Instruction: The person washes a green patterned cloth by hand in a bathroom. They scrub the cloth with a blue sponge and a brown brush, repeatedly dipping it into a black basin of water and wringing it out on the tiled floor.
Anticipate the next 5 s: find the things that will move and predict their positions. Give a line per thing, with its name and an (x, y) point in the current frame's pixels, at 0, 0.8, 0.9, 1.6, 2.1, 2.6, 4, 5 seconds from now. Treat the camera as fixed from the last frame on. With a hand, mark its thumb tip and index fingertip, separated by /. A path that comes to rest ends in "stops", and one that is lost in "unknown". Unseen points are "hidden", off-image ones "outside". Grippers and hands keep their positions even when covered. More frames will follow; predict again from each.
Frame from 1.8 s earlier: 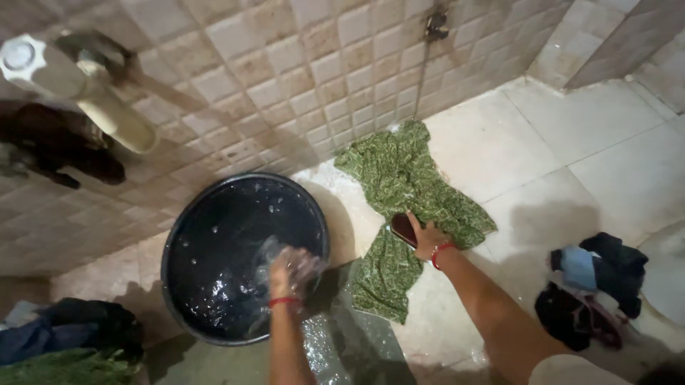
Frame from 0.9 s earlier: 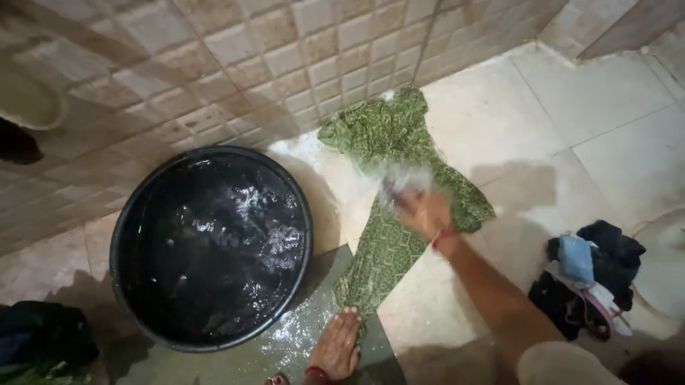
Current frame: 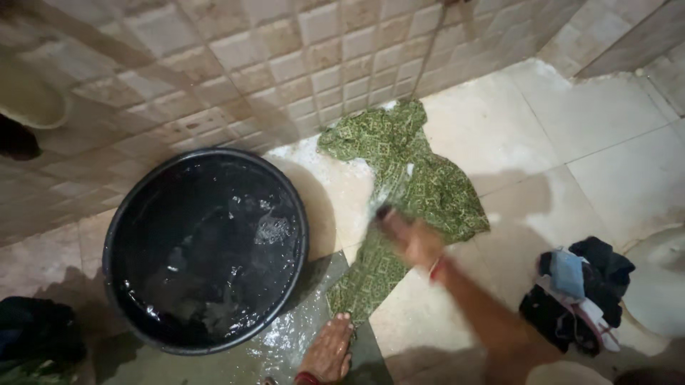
green patterned cloth: (394, 198) (406, 185) (407, 185) (373, 213) (376, 213) (378, 214) (367, 229) (356, 218)
brown scrub brush: (394, 224) (445, 191) (446, 192) (437, 179) (460, 192) (472, 199) (470, 202) (539, 222)
left hand: (347, 359)/(348, 326) (413, 278)/(423, 258) (428, 252)/(436, 239) (328, 346)/(335, 332) (332, 341)/(337, 328) (347, 337)/(349, 320) (356, 351)/(351, 350) (331, 279)/(327, 279)
right hand: (395, 247)/(390, 219) (437, 213)/(444, 179) (440, 214)/(446, 180) (428, 197)/(429, 182) (437, 205)/(440, 184) (457, 216)/(471, 188) (466, 213)/(457, 205) (438, 238)/(445, 237)

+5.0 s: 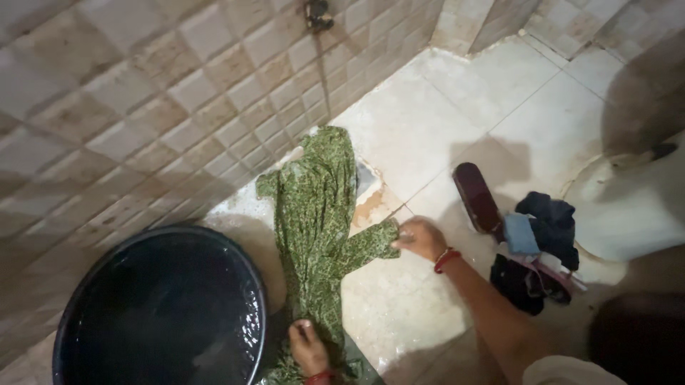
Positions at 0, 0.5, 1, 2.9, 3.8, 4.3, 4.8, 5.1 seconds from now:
green patterned cloth: (318, 246) (319, 245) (321, 246) (337, 256) (352, 252) (357, 253) (354, 254) (361, 242)
brown scrub brush: (476, 198) (476, 198) (476, 198) (371, 270) (382, 205) (340, 195) (380, 176) (386, 183)
left hand: (306, 318)/(304, 318) (331, 318)/(328, 323) (297, 314)/(299, 312) (393, 360)/(391, 360) (347, 322)/(342, 303) (352, 378)/(348, 374) (356, 380)/(356, 353) (363, 287)/(370, 276)
right hand: (397, 241)/(404, 237) (408, 179)/(407, 179) (408, 169)/(412, 173) (366, 278)/(377, 282) (380, 225)/(375, 195) (339, 223)/(346, 215) (379, 199)/(373, 171) (386, 203)/(382, 174)

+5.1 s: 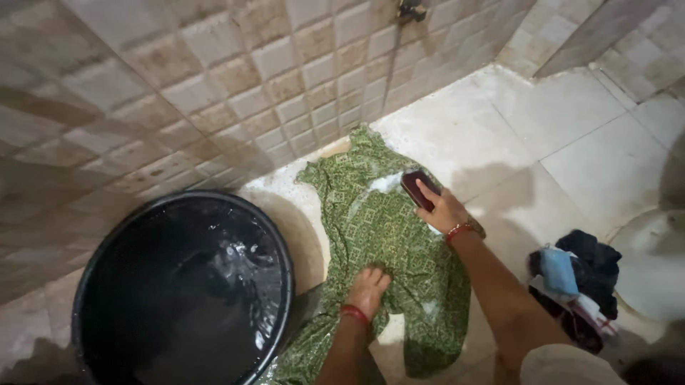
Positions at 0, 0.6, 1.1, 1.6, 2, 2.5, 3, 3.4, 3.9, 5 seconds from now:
green patterned cloth: (383, 246) (367, 258) (367, 260) (362, 269) (371, 271) (364, 256) (376, 275) (377, 275) (381, 277) (385, 273)
brown scrub brush: (422, 191) (378, 187) (384, 175) (348, 183) (360, 250) (397, 221) (377, 262) (410, 180) (418, 185) (338, 222)
left hand: (376, 291)/(385, 281) (338, 373)/(333, 365) (341, 374)/(337, 367) outside/(337, 379) (351, 382)/(343, 377) (404, 313)/(403, 302) (351, 356)/(344, 341) (348, 371)/(345, 360) (349, 376)/(346, 365) (358, 370)/(353, 356)
right hand: (416, 212)/(418, 181) (363, 204)/(383, 209) (363, 204)/(373, 196) (347, 206)/(344, 179) (355, 256)/(356, 232) (396, 245)/(394, 212) (364, 296)/(375, 270) (380, 197)/(385, 183) (409, 209)/(405, 186) (354, 225)/(340, 227)

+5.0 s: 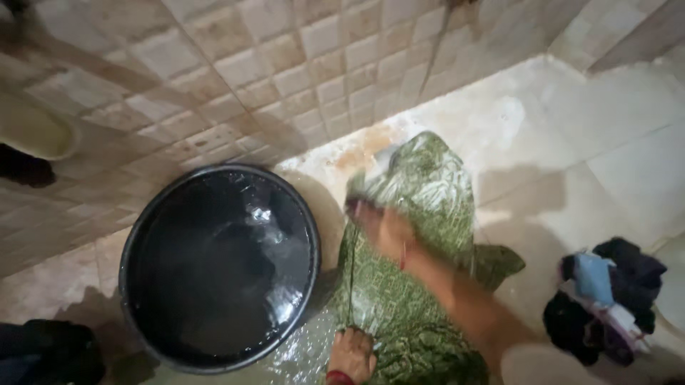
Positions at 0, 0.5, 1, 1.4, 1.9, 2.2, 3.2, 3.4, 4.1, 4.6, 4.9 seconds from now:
green patterned cloth: (407, 267) (407, 258) (419, 251) (426, 251) (422, 249) (422, 254) (414, 274) (415, 287) (401, 308) (406, 288) (400, 318)
brown scrub brush: (366, 212) (428, 207) (440, 182) (366, 300) (376, 293) (446, 182) (378, 305) (421, 198) (492, 202) stops
left hand: (372, 357)/(368, 343) (369, 356)/(365, 341) (378, 302)/(382, 278) (376, 339)/(375, 329) (379, 339)/(376, 333) (395, 330)/(400, 312) (379, 351)/(378, 342) (381, 353)/(381, 341) (380, 363)/(384, 340) (383, 251)/(372, 230) (386, 296)/(376, 260)
right hand: (381, 216)/(367, 217) (413, 240)/(415, 217) (435, 204)/(436, 173) (378, 315)/(360, 301) (386, 315)/(376, 284) (444, 202)/(444, 172) (379, 304)/(376, 283) (415, 235)/(409, 208) (396, 280)/(394, 258) (393, 241)/(391, 230) (380, 274)/(374, 250)

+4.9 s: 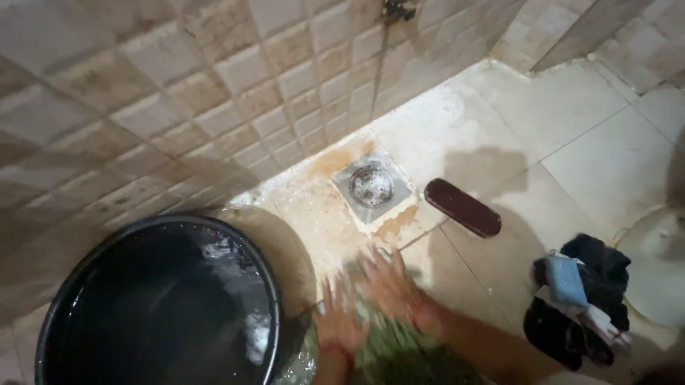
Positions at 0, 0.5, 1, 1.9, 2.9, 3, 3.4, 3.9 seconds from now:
green patterned cloth: (385, 342) (380, 361) (391, 377) (366, 314) (365, 223) (358, 223) (362, 238) (362, 253)
brown scrub brush: (462, 207) (462, 207) (462, 207) (462, 207) (462, 207) (462, 207) (463, 193) (365, 294)
left hand: (368, 321)/(353, 282) (401, 380)/(377, 350) (392, 356)/(373, 334) (334, 336)/(345, 308) (341, 287)/(336, 271) (381, 313)/(376, 284) (400, 371)/(387, 342) outside
right hand: (359, 297)/(350, 271) (383, 347)/(377, 329) (389, 343)/(378, 335) (407, 310)/(397, 299) (372, 292)/(367, 262) (376, 280)/(368, 247) (456, 217)/(460, 185) (365, 314)/(371, 303)

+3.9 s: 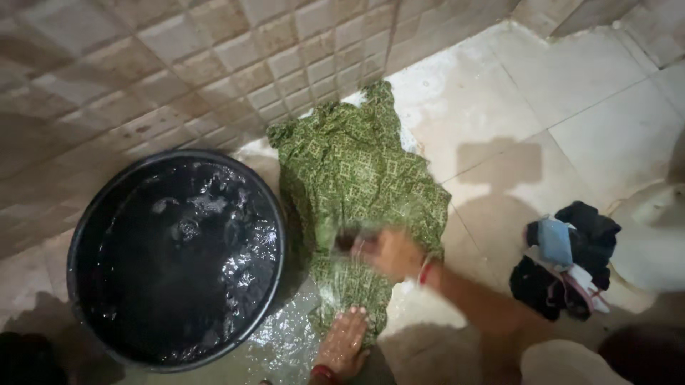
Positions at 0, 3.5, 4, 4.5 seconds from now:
green patterned cloth: (359, 203) (368, 218) (360, 217) (367, 203)
brown scrub brush: (359, 242) (386, 143) (373, 140) (369, 173)
left hand: (365, 351)/(362, 320) (375, 276)/(370, 255) (380, 304)/(378, 269) (391, 255)/(378, 236)
right hand: (357, 248)/(364, 241) (377, 157)/(390, 148) (363, 158)/(377, 137) (375, 200)/(372, 169)

